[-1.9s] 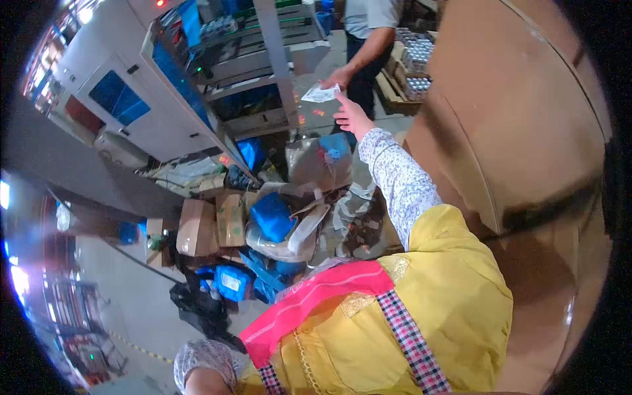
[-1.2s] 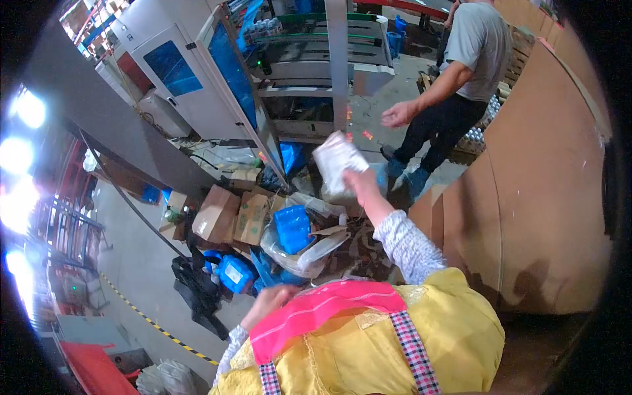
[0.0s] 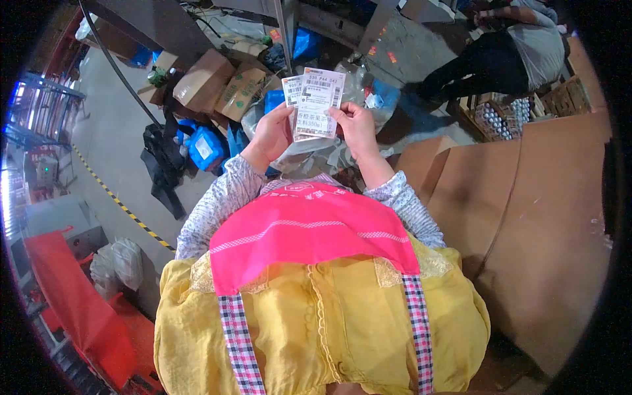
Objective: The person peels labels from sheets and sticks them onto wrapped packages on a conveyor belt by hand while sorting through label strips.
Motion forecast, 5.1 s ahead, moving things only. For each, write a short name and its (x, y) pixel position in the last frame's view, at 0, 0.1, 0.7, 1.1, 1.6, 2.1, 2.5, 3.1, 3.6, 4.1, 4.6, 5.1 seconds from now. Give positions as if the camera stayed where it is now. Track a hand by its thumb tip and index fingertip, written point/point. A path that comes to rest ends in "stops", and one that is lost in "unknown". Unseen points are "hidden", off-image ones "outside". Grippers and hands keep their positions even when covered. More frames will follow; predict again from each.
folded strip of white shipping labels: (294, 101) (290, 102) (280, 111) (320, 114) (216, 171) (191, 219) (165, 261) (83, 275) (63, 252) (45, 180) (39, 140) (31, 115)
single white shipping label: (321, 102) (321, 104) (340, 101) (281, 119) hidden hidden hidden (100, 267) (89, 253) (59, 201) (48, 159) (40, 132)
left hand: (291, 108)/(305, 100) (291, 111)/(305, 101) (280, 116)/(295, 107) (281, 135)/(271, 106) (233, 181)/(239, 177) (201, 208)/(209, 207) (185, 248)/(194, 247) (106, 276)/(106, 264) (88, 258)/(87, 249) (58, 206)/(58, 199) (45, 162)/(47, 154) (38, 133)/(41, 128)
right hand: (329, 112)/(330, 114) (331, 111)/(332, 114) (349, 110)/(348, 113) (321, 125)/(325, 130) (246, 180)/(255, 177) (220, 205)/(226, 203) (202, 239)/(201, 229) (101, 263)/(104, 258) (78, 242)/(81, 241) (62, 175)/(64, 175) (51, 138)/(54, 138) (42, 113)/(45, 113)

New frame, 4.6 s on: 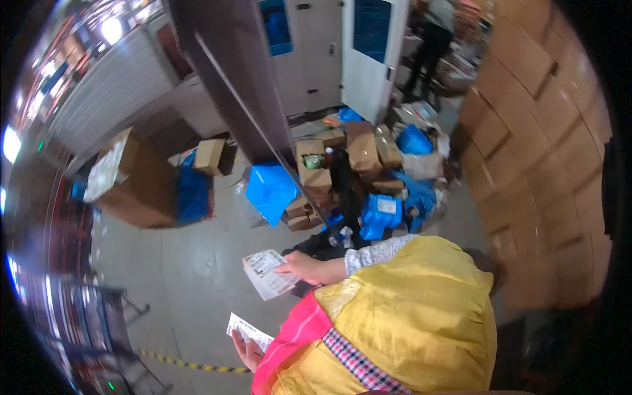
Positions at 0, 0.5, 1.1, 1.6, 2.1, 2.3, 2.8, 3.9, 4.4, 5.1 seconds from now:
folded strip of white shipping labels: (270, 274) (165, 266) (133, 222) (117, 229) (102, 220) (87, 209) (73, 211) (58, 190) (57, 197) (48, 202)
single white shipping label: (251, 334) (148, 317) (113, 268) (108, 266) (93, 251) (81, 239) (67, 250) (58, 210) (64, 193) (64, 195)
left hand: (250, 342)/(233, 330) (147, 320)/(143, 311) (106, 267)/(105, 266) (108, 269)/(108, 269) (92, 256)/(92, 254) (80, 244)/(80, 243) (67, 253)/(67, 253) (57, 212)/(58, 212) (62, 197)/(62, 196) (46, 205)/(50, 203)
right hand: (275, 270)/(271, 272) (164, 264)/(166, 264) (127, 220)/(128, 221) (117, 226)/(118, 228) (102, 217)/(103, 219) (88, 206)/(89, 209) (73, 209)/(74, 211) (58, 188)/(60, 189) (56, 196)/(57, 197) (48, 201)/(49, 201)

